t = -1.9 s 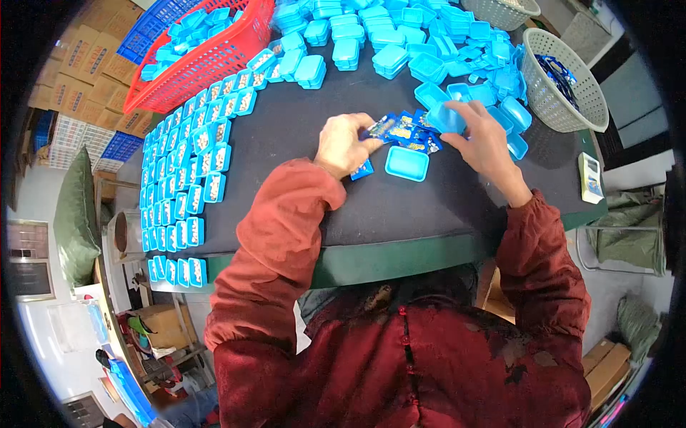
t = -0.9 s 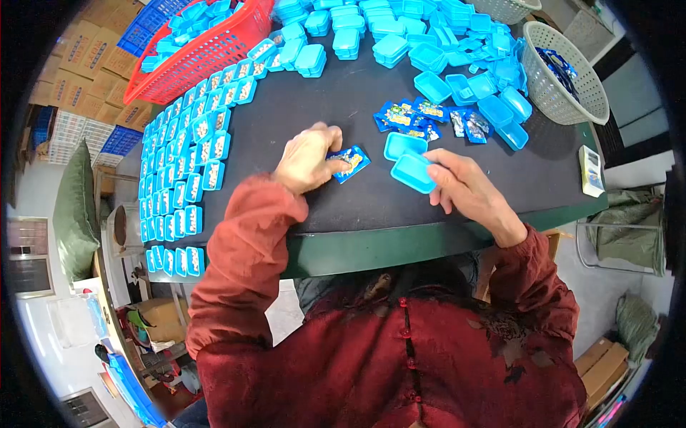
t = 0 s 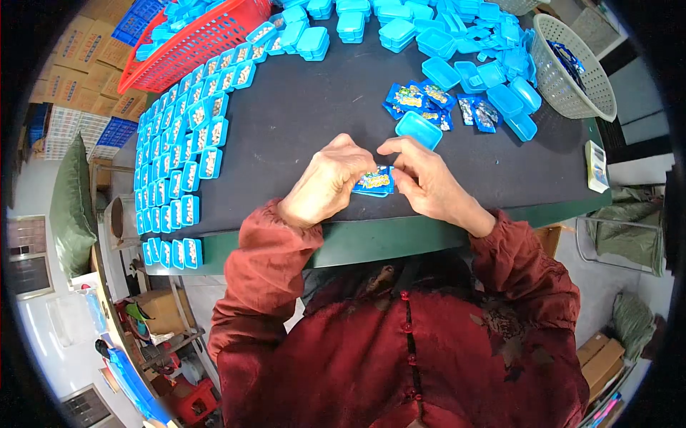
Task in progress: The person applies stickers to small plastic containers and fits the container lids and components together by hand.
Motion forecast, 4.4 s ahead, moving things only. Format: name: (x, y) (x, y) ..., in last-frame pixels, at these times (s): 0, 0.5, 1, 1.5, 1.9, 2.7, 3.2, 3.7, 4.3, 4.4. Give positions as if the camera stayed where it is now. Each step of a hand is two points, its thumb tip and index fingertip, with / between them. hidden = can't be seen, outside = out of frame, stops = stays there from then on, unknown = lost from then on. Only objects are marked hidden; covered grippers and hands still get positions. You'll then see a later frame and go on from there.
blue plastic tray: (373, 188) (364, 182) (368, 179) (375, 185) (386, 152) (338, 184) (342, 181) (368, 172) (384, 184) (384, 184)
blue printed packet: (374, 179) (365, 177) (366, 180) (376, 185) (385, 152) (337, 183) (342, 181) (369, 171) (391, 191) (391, 191)
blue tray of white beads: (198, 114) (198, 114) (198, 114) (239, 125) (289, 140) (332, 197) hidden hidden hidden hidden
blue lid with latch tabs: hidden hidden hidden hidden hidden hidden hidden hidden (414, 113) (384, 132)
left hand: (363, 173)/(374, 171) (345, 184)/(352, 171) (337, 182)/(339, 174) (202, 119)/(187, 122) (289, 162)/(268, 122) (338, 204)/(332, 164) (338, 204)/(333, 168) (364, 195)/(361, 157) (377, 171)/(361, 114) (377, 177)/(366, 124)
right hand: (398, 179)/(380, 159) (386, 197)/(377, 177) (370, 200)/(356, 180) (384, 203)/(373, 188) (393, 180)/(383, 158) (352, 199)/(337, 183) (483, 115)/(486, 91) (492, 81)/(487, 61) (435, 118)/(425, 106) (397, 138)/(383, 122)

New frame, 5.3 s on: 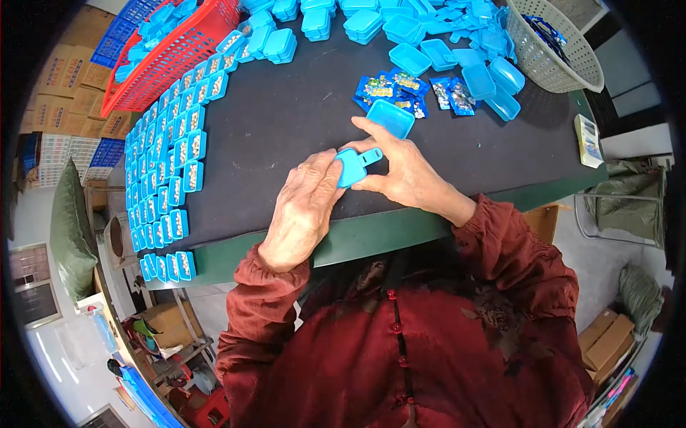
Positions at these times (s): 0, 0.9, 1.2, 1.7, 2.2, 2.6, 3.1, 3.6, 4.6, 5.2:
blue plastic tray: hidden (350, 176) (343, 180) (333, 184) (334, 183) (337, 182) (337, 182) (335, 181) (332, 200) (350, 241)
blue tray of white beads: hidden hidden hidden hidden hidden hidden hidden hidden (332, 179) (341, 224)
blue lid with latch tabs: (349, 167) (350, 167) (342, 180) (333, 172) (335, 172) (336, 173) (337, 173) (336, 173) (338, 211) (362, 247)
left hand: (339, 192)/(344, 164) (340, 195)/(344, 164) (337, 190)/(338, 159) (329, 192)/(329, 163) (328, 188)/(318, 170) (320, 188)/(312, 180) (315, 182)/(310, 173) (315, 180)/(311, 168) (354, 228)/(344, 182) (369, 237)/(336, 202)
right hand: (356, 189)/(351, 123) (356, 185)/(346, 142) (350, 180)/(336, 148) (351, 182)/(335, 150) (349, 185)/(334, 150) (350, 186)/(335, 147) (351, 187)/(335, 146) (355, 175)/(336, 125) (374, 198)/(363, 133) (356, 254)/(331, 202)

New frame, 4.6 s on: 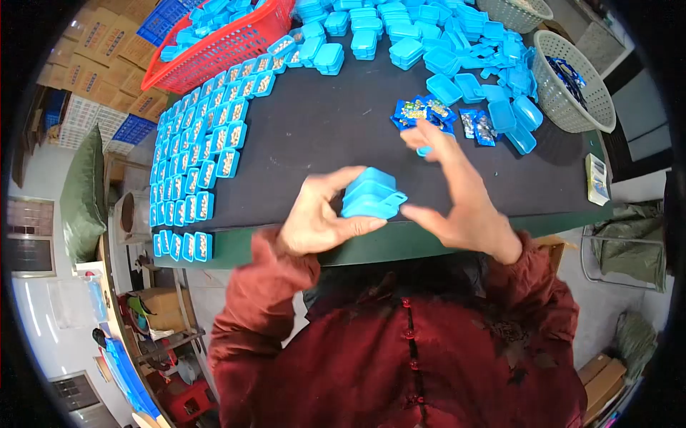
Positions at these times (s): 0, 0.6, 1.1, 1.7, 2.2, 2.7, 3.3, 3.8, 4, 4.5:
blue plastic tray: (371, 197) (382, 235) (373, 230) (389, 248) (394, 248) (384, 241) (389, 245) (389, 248) (396, 248) (404, 254)
blue tray of white beads: (371, 181) (373, 221) (364, 217) (385, 233) (394, 230) (375, 228) (382, 230) (383, 234) (385, 236) (402, 239)
blue lid with latch tabs: (372, 210) (389, 244) (380, 239) (393, 260) (397, 260) (390, 252) (396, 256) (394, 259) (404, 257) (407, 264)
left hand: (384, 226)/(381, 185) (394, 238)/(372, 201) (391, 234)/(364, 195) (403, 252)/(393, 212) (399, 248)/(408, 210) (403, 254)/(387, 210) (398, 255)/(391, 213) (401, 262)/(394, 221) (409, 252)/(394, 212) (404, 253)/(403, 221)
right hand: (406, 200)/(406, 144) (385, 247)/(368, 200) (365, 251)/(358, 191) (406, 242)/(382, 206) (410, 234)/(382, 195) (380, 264)/(380, 205) (400, 263)/(398, 244) (399, 266)/(399, 234) (398, 255)/(378, 206) (416, 236)/(386, 212)

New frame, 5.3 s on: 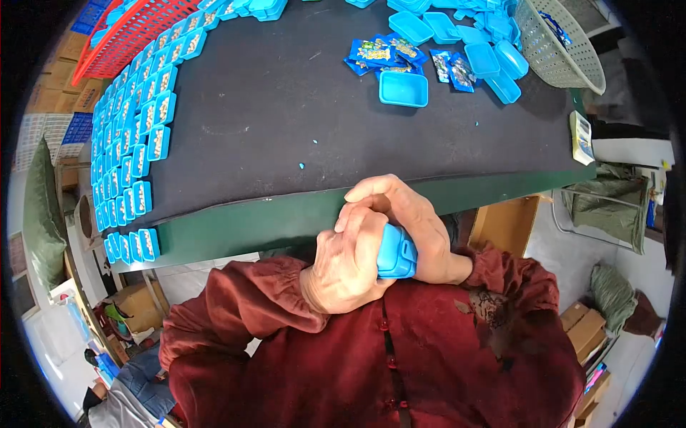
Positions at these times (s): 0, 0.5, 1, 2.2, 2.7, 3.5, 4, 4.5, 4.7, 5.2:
blue plastic tray: (394, 257) (404, 240) (410, 258) (292, 166) (309, 151) (310, 133) (303, 133) (311, 128) (309, 131) (321, 140)
blue tray of white beads: (388, 240) (399, 223) (406, 241) (313, 172) (329, 150) hidden hidden hidden hidden hidden
blue lid with latch tabs: (404, 263) (411, 247) (416, 265) (275, 166) (301, 155) (306, 130) (218, 138) (221, 180) (226, 184) (290, 132)
left hand: (395, 249)/(387, 211) (394, 240)/(391, 196) (404, 252)/(400, 221) (267, 143)/(305, 159) (291, 139)/(296, 133) (310, 138)/(290, 117) (218, 142)/(201, 132) (247, 220)/(222, 182) (228, 192)/(227, 163) (289, 161)/(290, 124)
right hand: (395, 196)/(350, 198) (393, 176)/(356, 188) (427, 175)/(381, 216) (358, 200)/(351, 229) (359, 172)/(353, 200) (323, 152)/(323, 91) (322, 154)/(321, 95) (331, 148)/(322, 99) (330, 154)/(319, 103) (332, 158)/(325, 92)

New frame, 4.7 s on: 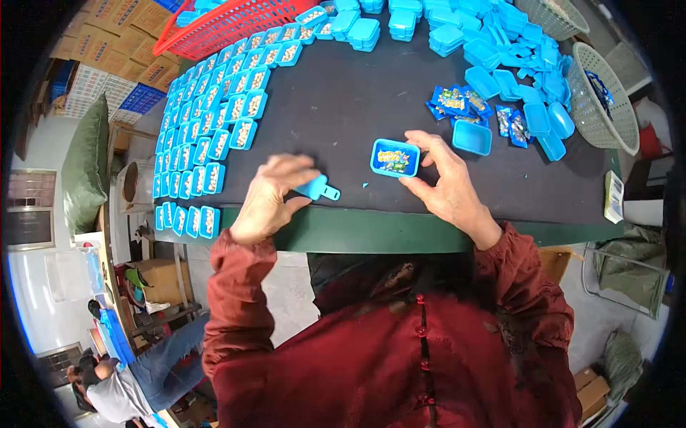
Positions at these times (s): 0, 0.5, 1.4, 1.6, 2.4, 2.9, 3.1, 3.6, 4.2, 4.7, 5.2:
blue plastic tray: (394, 158) (402, 168) (400, 170) (403, 173) (394, 183) (413, 225) (418, 216) (442, 239) (404, 194) (420, 217) (425, 218)
blue tray of white beads: hidden hidden hidden hidden (395, 170) (413, 206) (417, 196) (437, 221) (417, 177) (414, 201) (415, 202)
blue lid with latch tabs: (312, 186) (389, 156) (401, 159) (404, 162) (394, 195) (414, 239) (419, 230) (448, 254) (405, 208) (425, 230) (435, 231)
left hand: (309, 193)/(317, 168) (379, 179)/(389, 150) (397, 175)/(409, 155) (394, 172)/(408, 155) (393, 214)/(399, 182) (417, 249)/(424, 196) (424, 245)/(435, 198) (452, 248)/(456, 209) (446, 221)/(430, 163) (411, 238)/(420, 189) (433, 231)/(434, 195)
right hand: (407, 181)/(408, 137) (408, 185)/(413, 130) (410, 185)/(415, 131) (406, 184)/(406, 138) (416, 204)/(413, 156) (419, 254)/(417, 203) (426, 238)/(424, 183) (450, 247)/(430, 194) (457, 198)/(444, 148) (443, 225)/(433, 182) (443, 223)/(414, 178)

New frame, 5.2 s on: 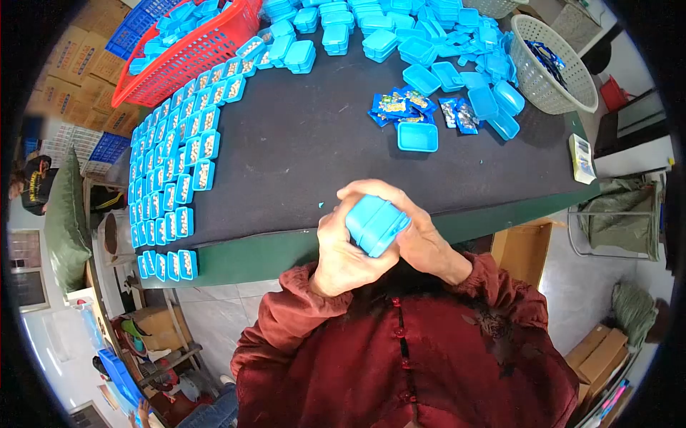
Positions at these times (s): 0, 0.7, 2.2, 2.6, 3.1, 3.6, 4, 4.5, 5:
blue plastic tray: (377, 227) (377, 215) (373, 64) stops
blue plastic tray: (417, 137) (417, 137) (400, 181) (387, 179) stops
blue tray of white beads: (366, 213) (371, 201) (376, 73) stops
blue lid with latch tabs: (388, 238) (382, 227) (372, 58) stops
blue tray of white beads: hidden hidden (263, 60) (330, 169) (349, 178) stops
small bunch of blue printed packets: hidden hidden (392, 102) (387, 106) (407, 103) (393, 89) (401, 98) (384, 112) (382, 154)
left hand: (389, 237)/(381, 203) (388, 226)/(380, 192) (262, 75)/(254, 68) (325, 193)/(322, 170) (369, 179)/(370, 149) (381, 97)/(380, 94) (398, 114)/(393, 110) (370, 118)/(370, 110) (367, 148)/(368, 138)
right hand: (388, 230)/(354, 193) (383, 212)/(371, 173) (413, 202)/(406, 179) (392, 123)/(387, 104) (400, 95)/(405, 93) (417, 81)/(421, 86) (418, 88)/(426, 94) (433, 86)/(442, 64) (395, 166)/(389, 135)

